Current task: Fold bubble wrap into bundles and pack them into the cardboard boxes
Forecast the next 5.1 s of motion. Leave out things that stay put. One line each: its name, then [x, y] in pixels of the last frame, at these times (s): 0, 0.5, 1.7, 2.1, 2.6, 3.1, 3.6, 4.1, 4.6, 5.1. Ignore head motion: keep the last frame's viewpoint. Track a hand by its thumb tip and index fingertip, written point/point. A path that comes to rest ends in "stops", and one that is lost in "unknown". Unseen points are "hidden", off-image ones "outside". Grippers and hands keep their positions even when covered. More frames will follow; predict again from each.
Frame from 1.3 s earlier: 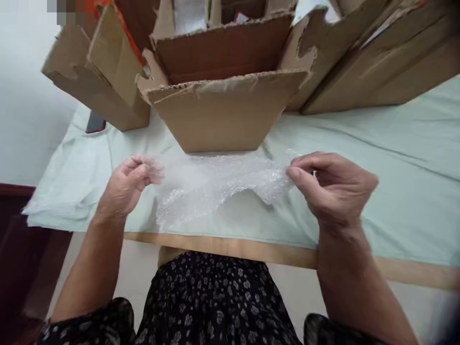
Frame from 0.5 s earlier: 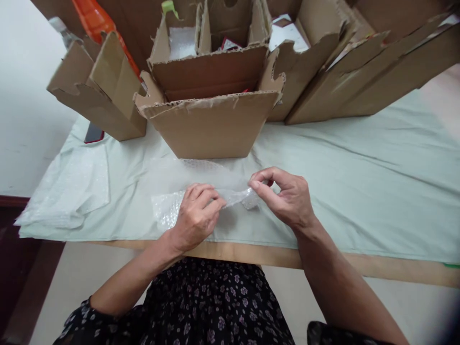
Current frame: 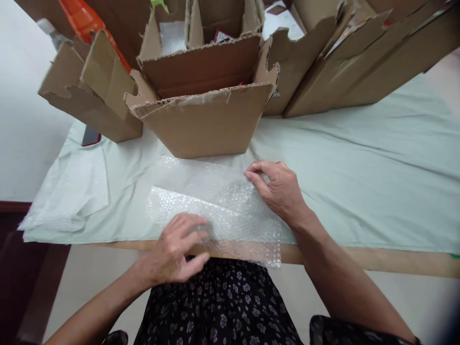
bubble wrap sheet: [219, 209] [218, 209] [218, 201] [215, 199] [217, 199] [220, 198] [219, 198] [221, 195] [222, 194] [217, 193]
left hand: [204, 246]/[208, 237] [162, 187]/[157, 173] [208, 208]/[209, 186] [183, 203]/[180, 181] [184, 216]/[184, 193] [196, 232]/[193, 204] [156, 222]/[165, 213] [158, 204]/[160, 206] [162, 198]/[154, 189] [160, 197]/[155, 197]
right hand: [248, 171]/[246, 176] [257, 180]/[255, 169] [217, 192]/[216, 173] [242, 192]/[244, 169] [256, 195]/[254, 177] [282, 212]/[269, 201] [288, 205]/[283, 210] [279, 197]/[281, 194] [274, 186]/[282, 171] [270, 182]/[279, 184]

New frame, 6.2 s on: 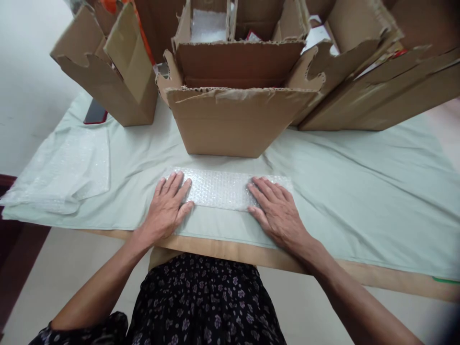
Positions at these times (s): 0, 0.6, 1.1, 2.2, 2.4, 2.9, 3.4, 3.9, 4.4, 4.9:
bubble wrap sheet: [223, 191] [221, 194] [200, 204] [168, 197] [161, 195] [158, 180] [161, 180] stops
left hand: [189, 200]/[191, 181] [166, 189]/[164, 188] [146, 175]/[138, 161] [166, 220]/[171, 211] [148, 244]/[165, 211] [156, 211]/[151, 192] [159, 210]/[154, 191] [167, 224]/[167, 212] [156, 218]/[160, 215] [153, 207]/[156, 199]
right hand: [250, 205]/[246, 186] [273, 189]/[275, 190] [245, 230]/[231, 204] [182, 255]/[175, 240] [178, 244]/[173, 229] [172, 212]/[174, 196] [182, 224]/[172, 203] [183, 214]/[172, 211] [176, 209]/[173, 209] [178, 208]/[176, 206]

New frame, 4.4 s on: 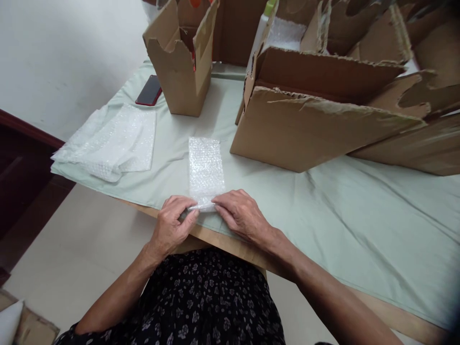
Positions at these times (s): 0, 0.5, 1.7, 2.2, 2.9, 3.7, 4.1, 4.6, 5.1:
bubble wrap sheet: [206, 175] [205, 175] [208, 184] [212, 192] [216, 196] [233, 213] [273, 182] [252, 192] [264, 217]
cardboard box with red snack bags: [313, 112] [313, 112] [313, 112] [313, 112] [313, 112] [313, 112] [313, 112] [325, 117] [312, 124]
left hand: [196, 208]/[199, 206] [193, 197]/[197, 190] [195, 189]/[195, 183] [198, 200]/[197, 187] [200, 192]/[195, 179] [237, 220]/[240, 209] [235, 186]/[238, 171] [281, 116]/[289, 97] [258, 142]/[276, 136]
right hand: [215, 205]/[209, 204] [216, 204]/[212, 201] [216, 204]/[212, 195] [219, 202]/[214, 197] [229, 197]/[226, 201] [236, 209]/[235, 204] [286, 174]/[280, 177] [257, 187]/[257, 187] [271, 214]/[271, 208]

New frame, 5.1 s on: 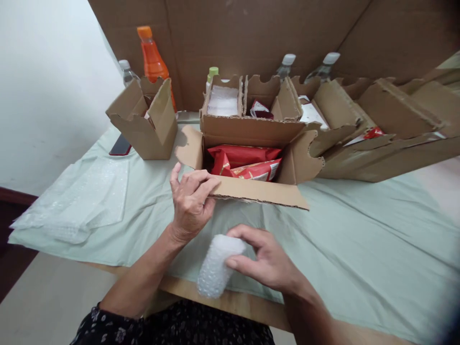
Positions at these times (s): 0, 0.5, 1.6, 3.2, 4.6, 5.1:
bubble wrap sheet: [218, 265] [224, 142] [206, 153] [173, 214] [166, 192] [169, 175]
cardboard box with red snack bags: [246, 168] [243, 170] [246, 159] [220, 216] [164, 165] [166, 149]
left hand: [209, 186]/[220, 181] [209, 191]/[220, 183] [203, 182]/[183, 157] [173, 247]/[170, 238] [186, 236]/[166, 210] [190, 220]/[173, 193]
right hand: [225, 259]/[227, 250] [231, 142]/[241, 143] unknown

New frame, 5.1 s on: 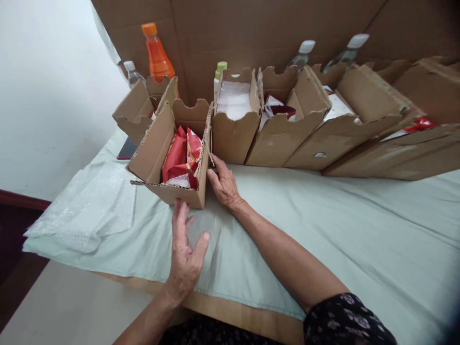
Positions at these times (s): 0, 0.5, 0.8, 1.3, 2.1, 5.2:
cardboard box with red snack bags: [176, 153] [181, 132] [190, 121] stops
open cardboard box: [140, 105] [140, 105] [140, 105] [140, 105] [130, 121] hidden
left hand: [204, 230]/[184, 201] [198, 191]/[187, 168] [208, 175]/[198, 153] [214, 185]/[209, 163] [204, 208]/[207, 200] [156, 210]/[151, 197]
right hand: [207, 170]/[206, 154] [217, 163]/[212, 163] [215, 164]/[211, 164] [216, 163]/[212, 164] [155, 133]/[146, 116] unknown

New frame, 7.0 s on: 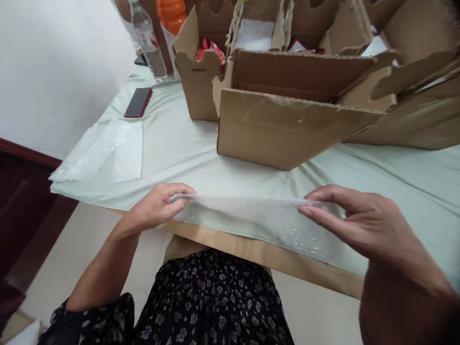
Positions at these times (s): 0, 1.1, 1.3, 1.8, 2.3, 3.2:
bubble wrap sheet: [255, 217] [249, 190] [248, 192] [247, 194] [242, 200] [234, 214]
left hand: [185, 198]/[194, 199] [185, 171]/[183, 163] [186, 171]/[184, 164] [184, 172]/[183, 165] [180, 176]/[180, 169] [182, 203]/[189, 201]
right hand: [302, 204]/[308, 206] [269, 201]/[262, 202] [262, 209]/[259, 202] [265, 210]/[259, 207] [267, 206]/[260, 209] [267, 213]/[268, 204]

